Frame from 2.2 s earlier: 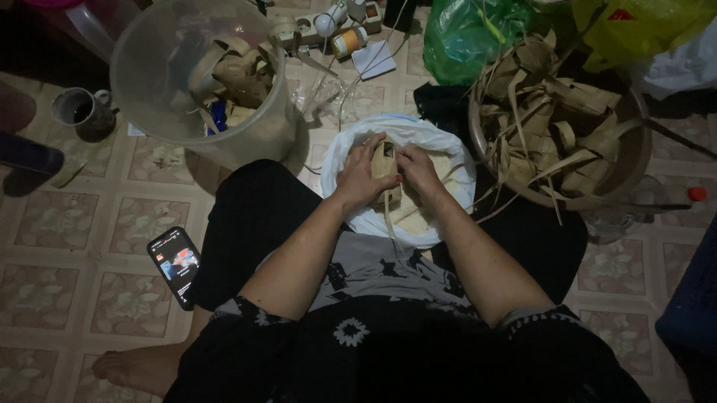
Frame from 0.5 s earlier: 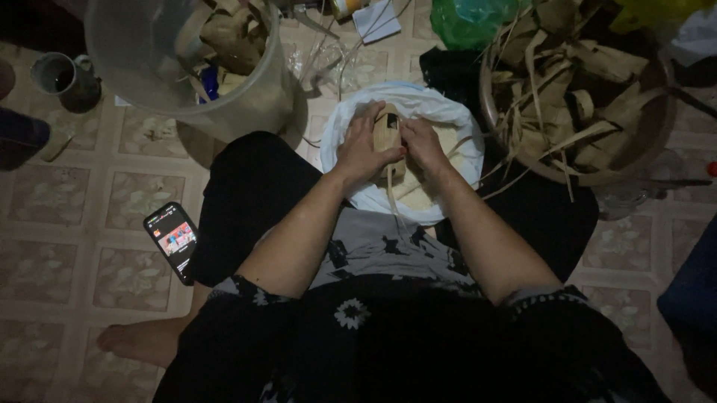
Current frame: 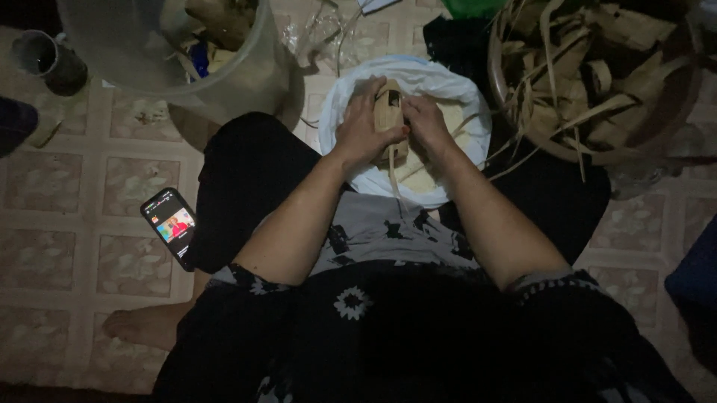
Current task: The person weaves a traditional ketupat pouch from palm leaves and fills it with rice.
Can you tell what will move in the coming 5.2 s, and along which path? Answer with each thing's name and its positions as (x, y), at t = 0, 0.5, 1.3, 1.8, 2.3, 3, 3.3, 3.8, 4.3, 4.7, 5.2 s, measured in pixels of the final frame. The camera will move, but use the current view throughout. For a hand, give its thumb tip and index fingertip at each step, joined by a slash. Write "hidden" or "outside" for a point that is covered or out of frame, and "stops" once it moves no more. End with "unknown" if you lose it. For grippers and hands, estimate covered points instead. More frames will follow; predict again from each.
right hand: (400, 107)/(393, 110) (401, 103)/(393, 112) (398, 104)/(395, 108) (409, 98)/(404, 94) (404, 99)/(399, 88) (414, 90)/(408, 68) (407, 92)/(402, 91) (424, 89)/(419, 76) (412, 98)/(406, 91) (414, 90)/(411, 86) (418, 79)/(411, 69)

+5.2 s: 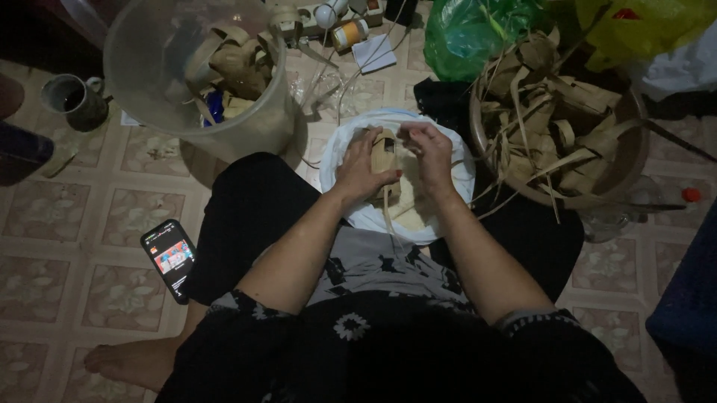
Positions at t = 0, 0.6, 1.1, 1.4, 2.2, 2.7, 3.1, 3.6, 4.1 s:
right hand: (411, 132)/(405, 123) (419, 137)/(409, 128) (407, 136)/(401, 129) (400, 152)/(400, 152) (402, 174)/(396, 174) (403, 160)/(401, 153) (402, 160)/(401, 149) (418, 163)/(424, 155) (421, 152)/(417, 141)

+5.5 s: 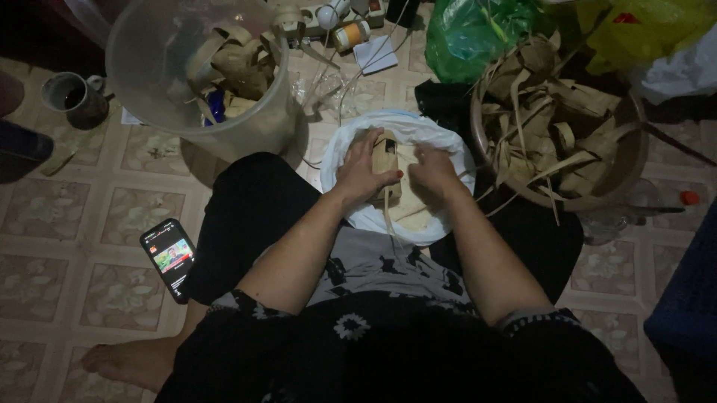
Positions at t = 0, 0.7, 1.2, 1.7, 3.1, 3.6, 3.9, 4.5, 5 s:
right hand: (410, 169)/(416, 154) (400, 155)/(408, 141) (405, 162)/(411, 147) (401, 151)/(400, 136) (403, 158)/(398, 153) (404, 161)/(400, 157) (405, 164)/(402, 155) (402, 165)/(404, 155) (410, 162)/(401, 155)

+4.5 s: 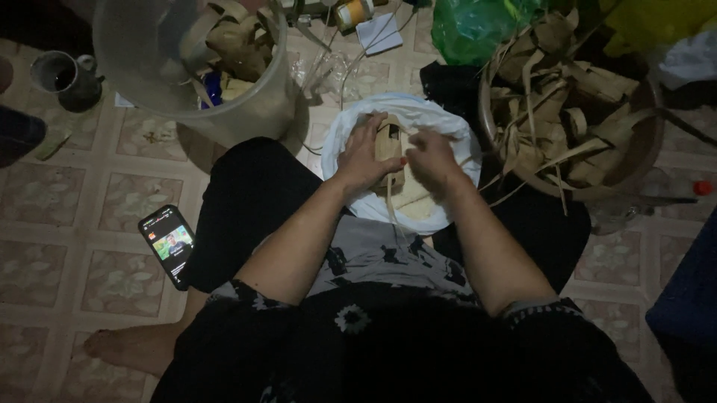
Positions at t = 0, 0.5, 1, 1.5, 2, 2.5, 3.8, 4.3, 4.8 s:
right hand: (407, 152)/(409, 141) (415, 149)/(406, 141) (415, 154)/(405, 148) (404, 162)/(404, 148) (406, 169)/(403, 150) (404, 158)/(404, 147) stops

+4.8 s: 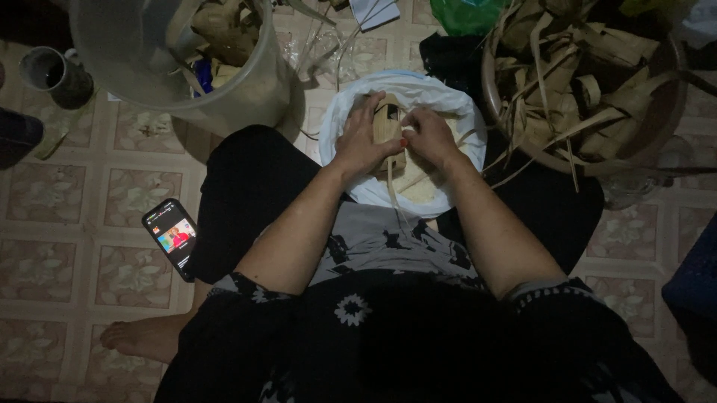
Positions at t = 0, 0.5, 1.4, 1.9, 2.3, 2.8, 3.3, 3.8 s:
right hand: (407, 133)/(406, 126) (407, 135)/(404, 128) (413, 127)/(406, 123) (411, 118)/(407, 107) (409, 117)/(405, 108) (412, 106)/(409, 97) (403, 135)/(400, 120) (408, 112)/(400, 101)

